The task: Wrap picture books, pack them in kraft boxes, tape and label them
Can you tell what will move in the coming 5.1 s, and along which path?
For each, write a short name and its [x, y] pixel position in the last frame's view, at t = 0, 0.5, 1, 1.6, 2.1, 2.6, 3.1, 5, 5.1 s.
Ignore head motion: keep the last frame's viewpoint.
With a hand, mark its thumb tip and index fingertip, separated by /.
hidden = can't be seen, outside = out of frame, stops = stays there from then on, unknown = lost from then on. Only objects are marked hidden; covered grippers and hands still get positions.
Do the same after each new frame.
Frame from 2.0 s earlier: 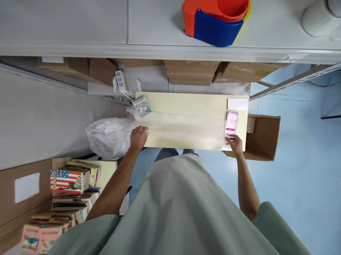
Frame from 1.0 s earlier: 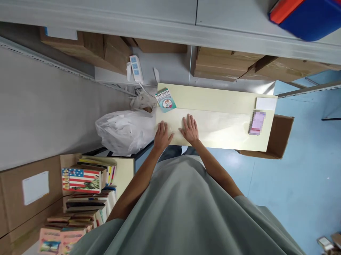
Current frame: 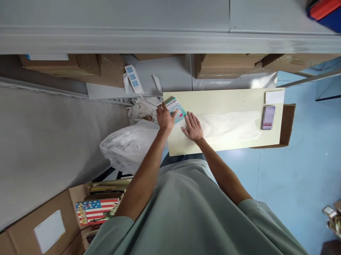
small teal picture book: [175, 110] [178, 108] [232, 120] [243, 126] [236, 125] [235, 125] [233, 125] [225, 127] [222, 127]
white foam wrapping sheet: [216, 125] [216, 125] [216, 125] [216, 125] [218, 128] [218, 128] [212, 129] [202, 129] [200, 129]
left hand: [176, 111]/[165, 102] [175, 104]/[169, 93] [235, 116]/[224, 102] [244, 124]/[234, 123] [234, 124]/[228, 122] [231, 123]/[228, 122] [230, 123]/[228, 121] [229, 135]/[226, 139] [222, 135]/[224, 141]
right hand: [182, 128]/[185, 116] [182, 127]/[186, 115] [240, 127]/[237, 116] [253, 130]/[242, 129] [254, 125]/[252, 122] [254, 124]/[253, 127] [242, 126]/[239, 128] [227, 115]/[226, 115] [224, 115]/[225, 116]

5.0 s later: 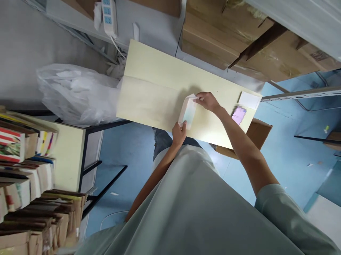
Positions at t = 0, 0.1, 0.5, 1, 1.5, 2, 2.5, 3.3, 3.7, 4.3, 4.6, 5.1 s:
small teal picture book: [188, 113] [186, 112] [184, 109] [185, 111] [185, 112] [175, 107] [167, 104] [185, 105] [183, 105] [169, 101] [171, 103] [200, 109]
white foam wrapping sheet: [160, 103] [158, 102] [158, 100] [158, 100] [156, 101] [153, 99] [152, 97] [170, 102] [170, 105] [164, 103] [167, 105] [195, 108]
left hand: [187, 121]/[185, 126] [182, 119]/[182, 127] [177, 120]/[175, 123] [174, 122]/[177, 112] [189, 123]/[181, 113] [170, 115]/[173, 116] [159, 110]/[160, 112] [189, 124]/[179, 109] [183, 121]/[180, 111] [160, 120]/[162, 112] [162, 118]/[166, 109] [188, 121]/[192, 111]
right hand: [194, 101]/[194, 100] [192, 99]/[192, 101] [190, 98]/[191, 103] [193, 100]/[190, 93] [188, 119]/[177, 104] [178, 110]/[174, 99] [165, 100]/[170, 87] [192, 115]/[185, 109] [184, 114]/[179, 106] [162, 110]/[156, 106] [178, 116]/[178, 105] [203, 119]/[205, 115]

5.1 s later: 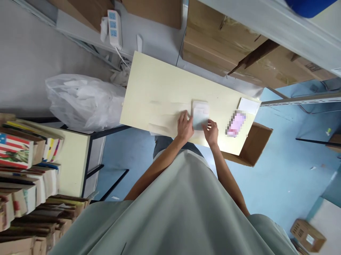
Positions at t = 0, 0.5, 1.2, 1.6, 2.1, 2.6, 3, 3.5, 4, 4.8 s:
small teal picture book: [200, 115] [187, 113] [179, 115] [186, 116] [190, 116] [177, 108] [176, 111] [157, 97] [138, 82] [140, 85]
white foam wrapping sheet: [196, 115] [185, 114] [178, 116] [186, 118] [190, 118] [177, 109] [176, 113] [157, 98] [138, 84] [140, 87]
left hand: [189, 127]/[193, 117] [179, 121]/[182, 116] [169, 127]/[171, 114] [179, 127]/[181, 115] [181, 123]/[186, 114] [166, 119]/[170, 115] [165, 122]/[169, 113] [145, 107]/[150, 99] [128, 102]/[133, 93] [4, 246]/[16, 241]
right hand: [203, 124]/[206, 120] [186, 125]/[185, 120] [176, 127]/[173, 119] [190, 124]/[192, 120] [194, 123]/[193, 121] [172, 116]/[167, 113] [180, 120]/[184, 114] [162, 108]/[167, 102] [148, 96]/[153, 90] [60, 200]/[69, 187]

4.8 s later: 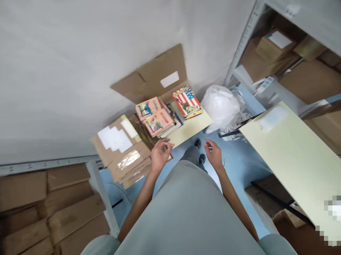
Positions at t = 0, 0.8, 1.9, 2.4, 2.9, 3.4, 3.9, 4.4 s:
small kraft box with white label: [120, 147] [109, 161] [191, 238] outside outside outside outside outside
left hand: [172, 144]/[171, 146] [140, 176]/[133, 161] [157, 230]/[160, 184] [329, 219]/[286, 182] [326, 169]/[316, 157] outside/[330, 143] outside/[332, 150] outside/[319, 139]
right hand: [205, 143]/[204, 139] [158, 185]/[159, 179] [246, 212]/[243, 184] outside outside outside outside outside

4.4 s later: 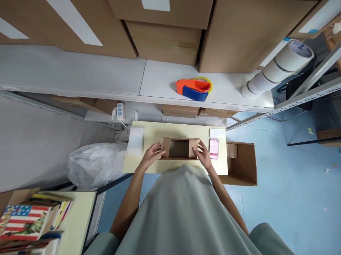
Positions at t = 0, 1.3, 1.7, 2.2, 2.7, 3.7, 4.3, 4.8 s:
orange and blue tape dispenser: [194, 89] [194, 89] [194, 89] [194, 89] [194, 89] [182, 126] [176, 147] [184, 151]
left hand: [166, 150]/[161, 143] [165, 147]/[166, 142] [170, 147]/[168, 141] [166, 147]/[167, 142] [157, 126]/[163, 128] [141, 134]/[140, 125] [150, 144]/[155, 146] [146, 148]/[150, 150]
right hand: [195, 148]/[199, 138] [193, 150]/[192, 147] [188, 146]/[194, 142] [195, 146]/[193, 147] [196, 116]/[198, 111] [174, 137]/[181, 130] [170, 154]/[181, 144] [172, 154]/[192, 155]

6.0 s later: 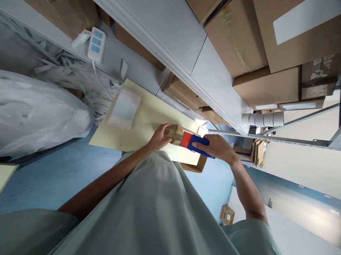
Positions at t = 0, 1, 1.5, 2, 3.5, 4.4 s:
small kraft box with white label: [175, 135] [182, 139] [181, 137] [182, 138] [181, 139] [204, 155]
orange and blue tape dispenser: [196, 143] [201, 147] [194, 145] [198, 146] [195, 147] [234, 109]
left hand: [172, 137]/[171, 124] [172, 138]/[177, 128] [174, 137]/[172, 129] [171, 129]/[168, 127] [166, 128]/[163, 127] [231, 116]/[234, 111]
right hand: [191, 143]/[205, 149] [198, 146]/[206, 151] [195, 145]/[198, 143] [199, 145]/[200, 146] [195, 147]/[199, 150] [232, 111]/[236, 110]

